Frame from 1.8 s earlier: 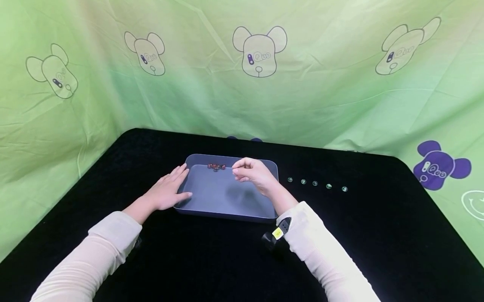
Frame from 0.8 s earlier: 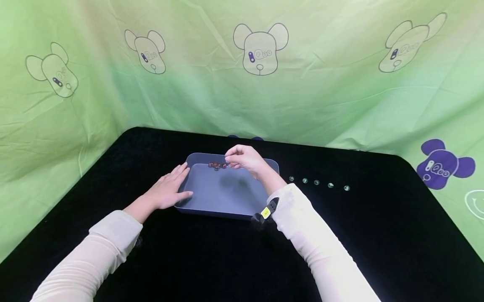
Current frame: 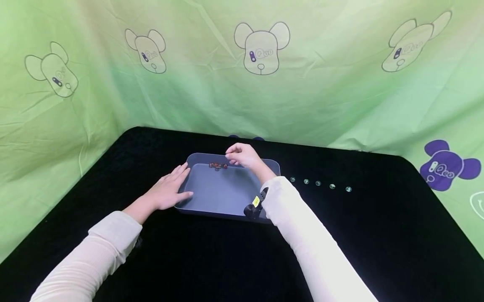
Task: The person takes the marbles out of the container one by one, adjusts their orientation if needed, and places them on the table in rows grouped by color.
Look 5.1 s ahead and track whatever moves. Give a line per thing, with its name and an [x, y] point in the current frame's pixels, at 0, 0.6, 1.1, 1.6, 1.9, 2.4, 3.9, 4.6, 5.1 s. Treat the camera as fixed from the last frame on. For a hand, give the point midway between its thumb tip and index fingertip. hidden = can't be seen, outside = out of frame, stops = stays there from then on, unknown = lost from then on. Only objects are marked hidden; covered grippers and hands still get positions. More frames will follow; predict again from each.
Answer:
red glass marble: [217, 169] [217, 169] [217, 169] [217, 169] [217, 169] [217, 170] [220, 169] [219, 171] [231, 174]
right hand: [239, 155] [234, 163] [232, 168] [230, 170] [230, 170] [230, 171] [235, 170] [233, 170] [244, 174]

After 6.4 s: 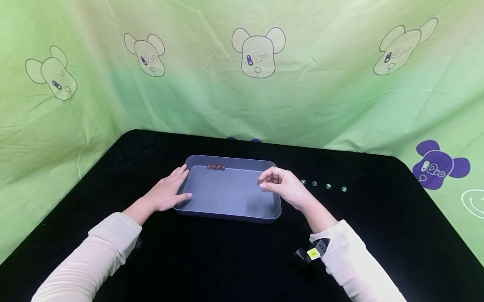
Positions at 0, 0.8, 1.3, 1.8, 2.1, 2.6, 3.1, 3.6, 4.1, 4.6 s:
red glass marble: [260, 182] [281, 188] [290, 193] [294, 197] [292, 199] stops
right hand: [273, 184] [293, 189] [303, 194] [306, 198] [304, 200] [303, 202] [305, 200] [304, 201] [305, 201] [308, 202]

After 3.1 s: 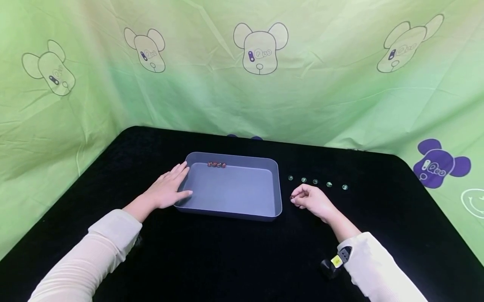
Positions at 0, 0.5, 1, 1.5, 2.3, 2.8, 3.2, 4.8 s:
right hand: [306, 199] [305, 199] [306, 199] [309, 200] [298, 198] [282, 192] [270, 187] [250, 175]

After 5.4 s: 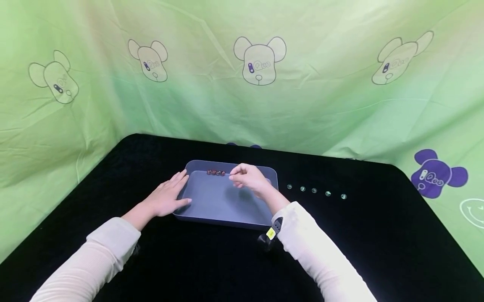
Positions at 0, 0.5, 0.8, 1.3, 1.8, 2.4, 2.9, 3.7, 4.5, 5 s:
right hand: [243, 177] [240, 172] [240, 170] [238, 167] [238, 166] [238, 173] [237, 173] [236, 176] [237, 178] [239, 179]

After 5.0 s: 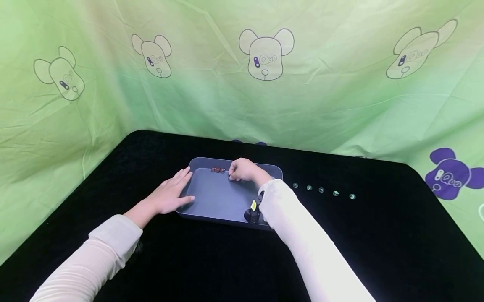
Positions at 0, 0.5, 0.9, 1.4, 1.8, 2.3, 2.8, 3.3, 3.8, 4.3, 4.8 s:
red glass marble: [230, 175] [232, 172] [230, 173] [239, 177] [246, 179] [259, 183] [276, 190] [292, 199] [306, 204] [311, 208] [313, 208]
right hand: [244, 177] [245, 172] [243, 173] [252, 178] [259, 180] [273, 186] [288, 192] [306, 200] [321, 205] [325, 210] [327, 208]

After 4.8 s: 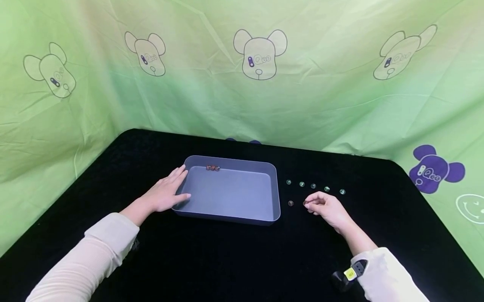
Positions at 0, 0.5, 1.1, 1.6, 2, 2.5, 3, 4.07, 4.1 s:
right hand: [318, 204] [318, 203] [320, 201] [317, 204] [303, 205] [288, 199] [271, 192] [249, 178] [248, 178]

